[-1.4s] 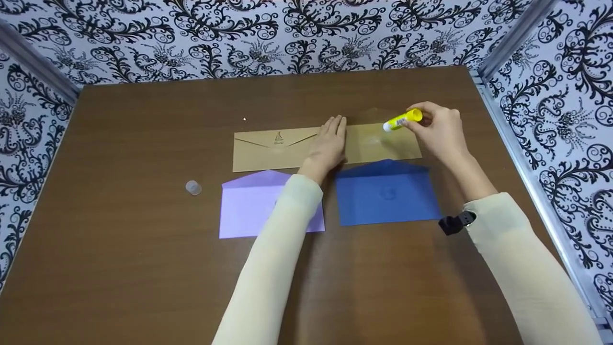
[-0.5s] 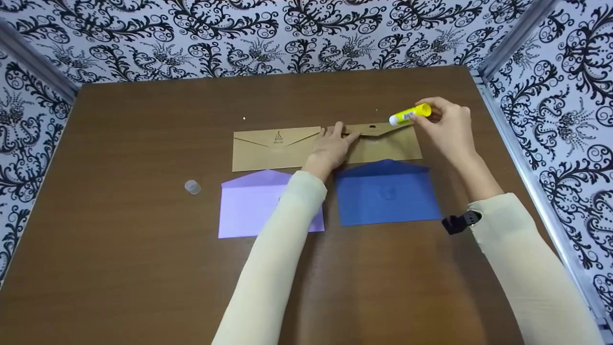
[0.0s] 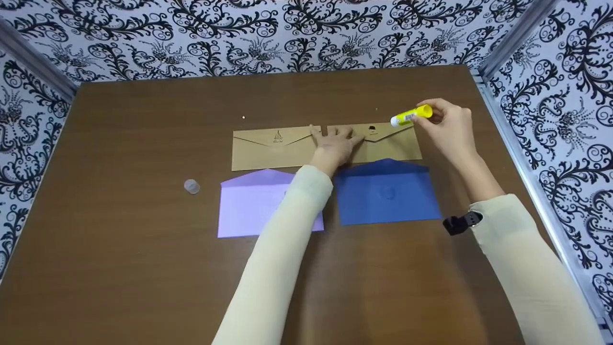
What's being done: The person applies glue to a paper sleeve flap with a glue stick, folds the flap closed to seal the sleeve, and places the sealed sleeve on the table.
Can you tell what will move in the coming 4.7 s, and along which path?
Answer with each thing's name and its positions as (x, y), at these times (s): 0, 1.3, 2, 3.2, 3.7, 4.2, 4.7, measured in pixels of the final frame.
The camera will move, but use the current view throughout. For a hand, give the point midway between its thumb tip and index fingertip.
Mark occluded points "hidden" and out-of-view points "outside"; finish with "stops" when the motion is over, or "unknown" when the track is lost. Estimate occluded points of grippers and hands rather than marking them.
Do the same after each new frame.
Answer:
yellow glue stick: (412, 116) (414, 121) (413, 121) (420, 124) (419, 124) (409, 124) (394, 131)
left hand: (355, 144) (369, 148) (374, 149) (369, 146) (367, 146) (355, 142) (333, 154)
right hand: (417, 114) (420, 118) (420, 120) (427, 121) (426, 122) (415, 122) (400, 129)

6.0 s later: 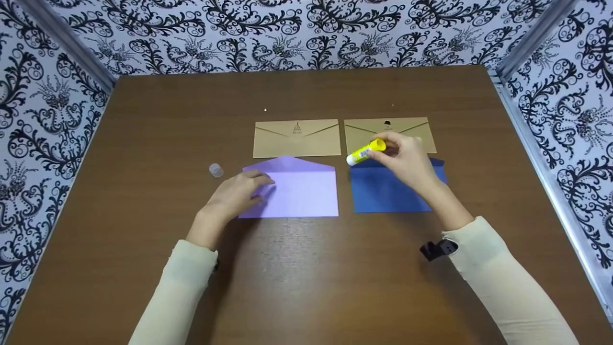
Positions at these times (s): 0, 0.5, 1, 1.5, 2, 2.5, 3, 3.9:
yellow glue stick: (366, 152) (340, 157) (304, 170) (295, 178) (300, 181) (294, 185) (285, 183) (297, 174)
right hand: (371, 150) (342, 154) (302, 169) (291, 177) (297, 182) (289, 187) (280, 184) (294, 174)

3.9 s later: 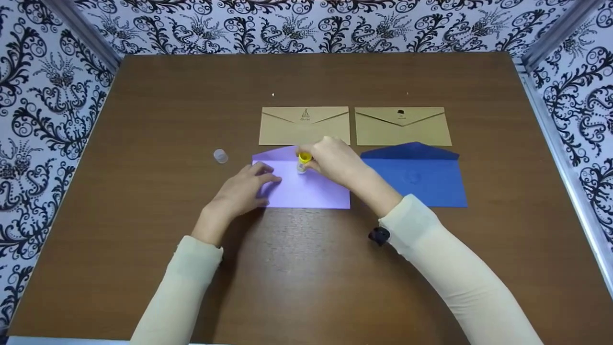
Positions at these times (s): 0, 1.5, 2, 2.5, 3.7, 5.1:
yellow glue stick: (304, 163) (293, 170) (299, 165) (304, 168) (292, 173) (307, 170)
right hand: (301, 163) (288, 172) (294, 168) (301, 169) (288, 177) (303, 173)

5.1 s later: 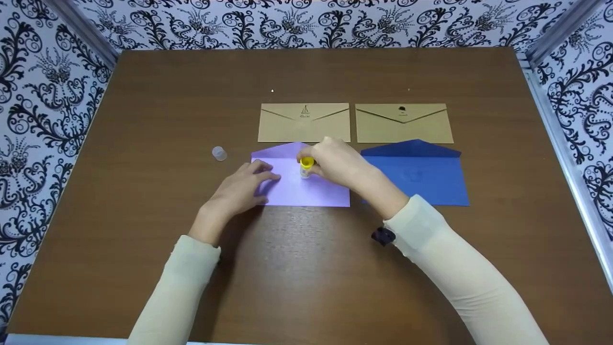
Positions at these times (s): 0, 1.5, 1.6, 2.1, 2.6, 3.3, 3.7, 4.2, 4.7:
yellow glue stick: (306, 168) (293, 163) (294, 164) (307, 163) (308, 169) (292, 169) (295, 167) (303, 167) (313, 164)
right hand: (302, 171) (290, 168) (291, 167) (305, 164) (304, 171) (288, 172) (292, 170) (302, 167) (311, 163)

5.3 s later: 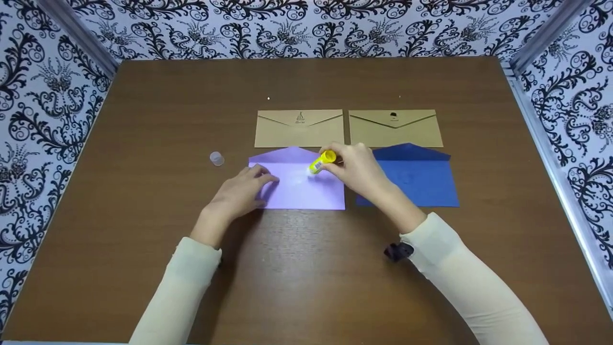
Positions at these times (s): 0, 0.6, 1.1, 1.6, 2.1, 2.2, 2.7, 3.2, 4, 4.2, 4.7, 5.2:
yellow glue stick: (323, 162) (334, 163) (341, 164) (345, 164) (346, 168) (345, 168) (346, 167) (351, 167) (373, 161) (380, 160) (399, 160) (414, 164)
left hand: (274, 194) (290, 174) (290, 176) (294, 184) (298, 192) (301, 194) unknown
right hand: (321, 164) (334, 165) (342, 165) (348, 164) (348, 168) (348, 167) (348, 167) (354, 167) (377, 160) (386, 159) (404, 158) (418, 166)

